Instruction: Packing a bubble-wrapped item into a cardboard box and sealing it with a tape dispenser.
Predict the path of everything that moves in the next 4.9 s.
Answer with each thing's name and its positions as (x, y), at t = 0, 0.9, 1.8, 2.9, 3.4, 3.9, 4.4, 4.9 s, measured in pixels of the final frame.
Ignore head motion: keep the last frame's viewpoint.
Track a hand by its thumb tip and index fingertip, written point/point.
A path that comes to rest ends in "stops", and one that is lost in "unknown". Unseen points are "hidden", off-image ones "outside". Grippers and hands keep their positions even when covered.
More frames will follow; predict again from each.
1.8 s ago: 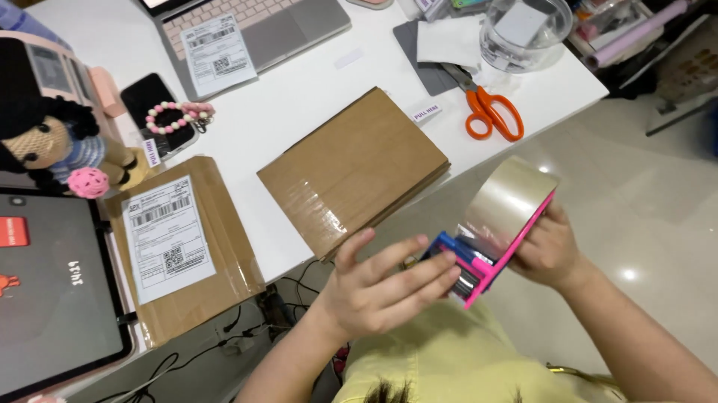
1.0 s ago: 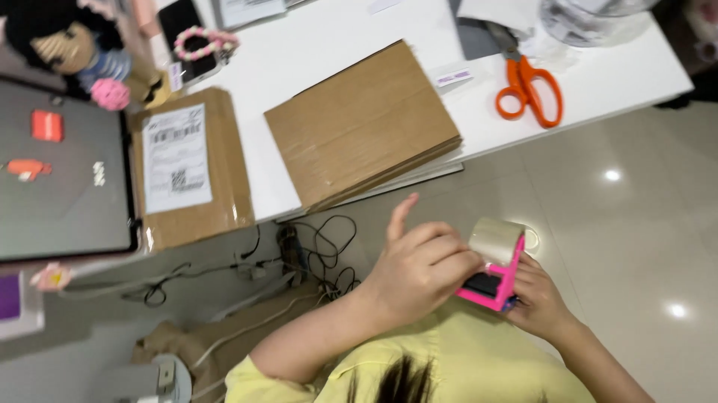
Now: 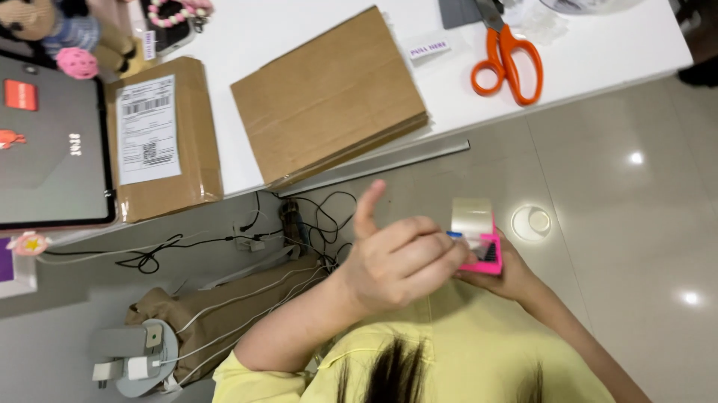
pink and blue tape dispenser: (475, 238) (465, 245) (465, 266) (457, 254) stops
left hand: (469, 254)/(460, 256) (413, 100)/(401, 104) (408, 119)/(406, 117) (412, 116)/(402, 117) (416, 112)/(407, 113) (408, 102)/(398, 110) (412, 100)/(399, 107) (409, 97)/(393, 91)
right hand: (447, 282)/(458, 245) (465, 274)/(454, 265) (465, 295)/(469, 293) (459, 282)/(454, 276) (452, 286)/(464, 290) (462, 285)/(459, 277) stops

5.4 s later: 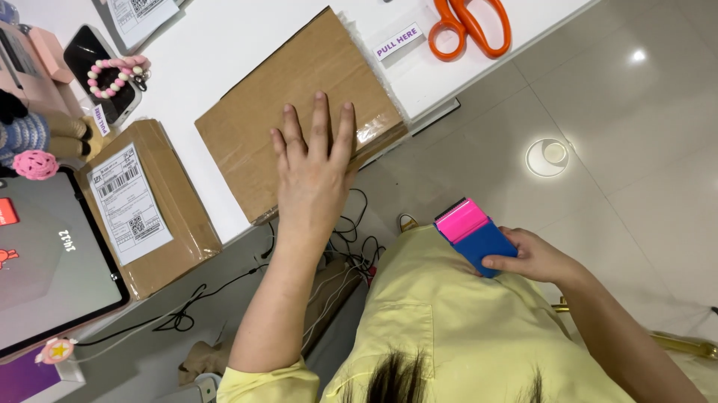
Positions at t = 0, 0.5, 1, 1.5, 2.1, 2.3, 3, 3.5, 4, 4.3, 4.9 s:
plain brown cardboard box: (301, 115) (316, 113) (311, 129) (271, 91) (261, 83) (261, 76) (262, 74) (272, 77) (314, 81) (305, 75) (313, 75)
pink and blue tape dispenser: (475, 236) (472, 235) (477, 231) (467, 190) (483, 199) (473, 190) (434, 164) (440, 172) (463, 196) (456, 206) (449, 194)
left hand: (350, 165)/(348, 104) (360, 141)/(385, 110) (357, 148)/(349, 70) (293, 59)/outside (304, 55)/outside (296, 50)/outside (299, 53)/outside (312, 71)/(238, 54) (349, 71)/(272, 54) (334, 61)/(260, 42) (337, 54)/(265, 32)
right hand: (479, 274)/(483, 270) (476, 264)/(471, 262) (491, 263)/(478, 266) (480, 221)/(466, 232) (501, 237)/(474, 242) (490, 223)/(467, 229) (442, 183)/(433, 200) (450, 194)/(434, 203) (479, 231)/(449, 226) (468, 234)/(453, 240) (457, 221)/(447, 224)

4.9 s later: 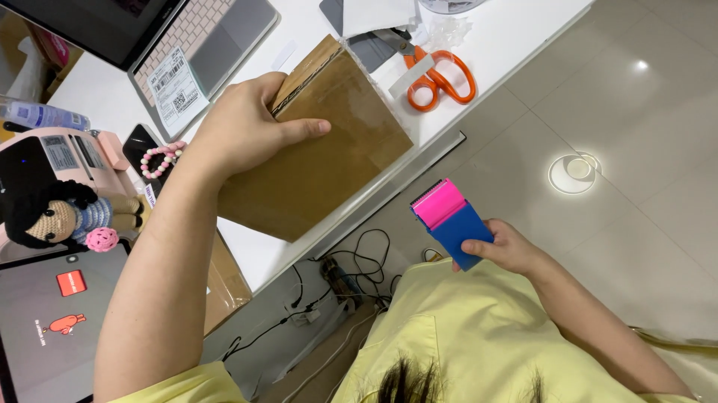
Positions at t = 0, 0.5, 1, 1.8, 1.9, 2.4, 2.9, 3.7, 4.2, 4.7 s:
plain brown cardboard box: (311, 143) (315, 145) (316, 144) (315, 151) (319, 152) (333, 167) stops
pink and blue tape dispenser: (451, 223) (450, 219) (447, 216) (441, 211) (443, 211) (441, 214) (437, 211) (431, 207) stops
left hand: (326, 126)/(271, 120) (324, 123)/(303, 116) (323, 120)/(306, 112) (321, 123)/(313, 106) (323, 124)/(318, 110) (339, 133)/(328, 112) (353, 142)/(360, 99) (353, 127)/(348, 88) (360, 127)/(339, 89) (387, 226)/(362, 142)
right hand: (462, 247)/(454, 251) (462, 243)/(453, 246) (459, 239)/(449, 240) (441, 233)/(452, 242) (443, 237)/(455, 246) (439, 238)/(453, 248) (434, 235)/(456, 247) (436, 231)/(426, 227) (434, 227)/(426, 226) (426, 233)/(440, 232)

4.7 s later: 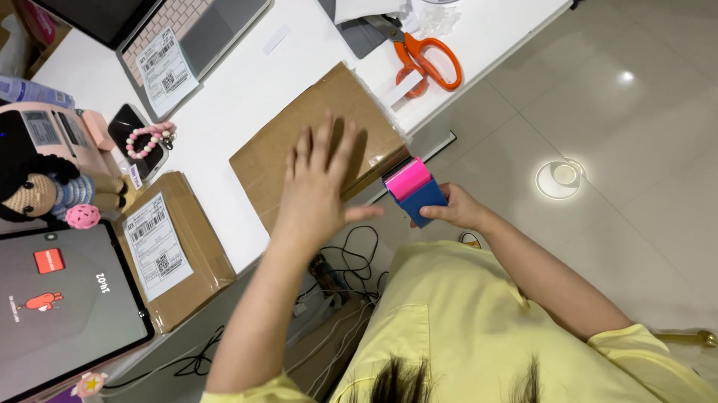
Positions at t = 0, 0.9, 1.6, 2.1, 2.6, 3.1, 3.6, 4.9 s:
plain brown cardboard box: (320, 151) (278, 125) (290, 116) (292, 117) (302, 132) (301, 130) (303, 133) (311, 133)
pink and blue tape dispenser: (415, 191) (365, 114) (400, 150) (429, 208) (436, 204) (431, 202) (428, 199) (403, 190)
left hand: (371, 206)/(349, 121) (271, 121)/(271, 48) (299, 119)/(239, 111) (300, 119)/(232, 115) (302, 115)/(239, 118) (293, 107)/(242, 109) (293, 106)/(241, 108) (351, 155)/(359, 108)
right hand: (410, 216)/(424, 217) (370, 143)/(359, 140) (404, 180)/(402, 186) (434, 231)/(423, 228) (445, 229)/(431, 229) (438, 222)/(432, 226) (434, 219)/(429, 223) (413, 215)/(417, 220)

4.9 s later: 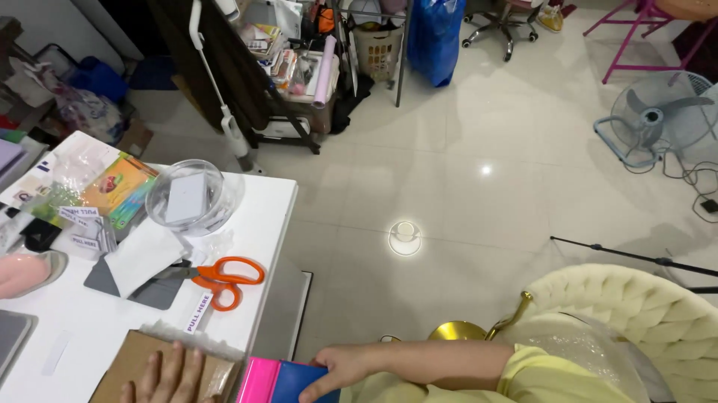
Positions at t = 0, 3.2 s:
pink and blue tape dispenser: (283, 383) outside
left hand: (213, 393)/(195, 347) (319, 397)/(319, 366)
right hand: (304, 398)/(315, 394) outside

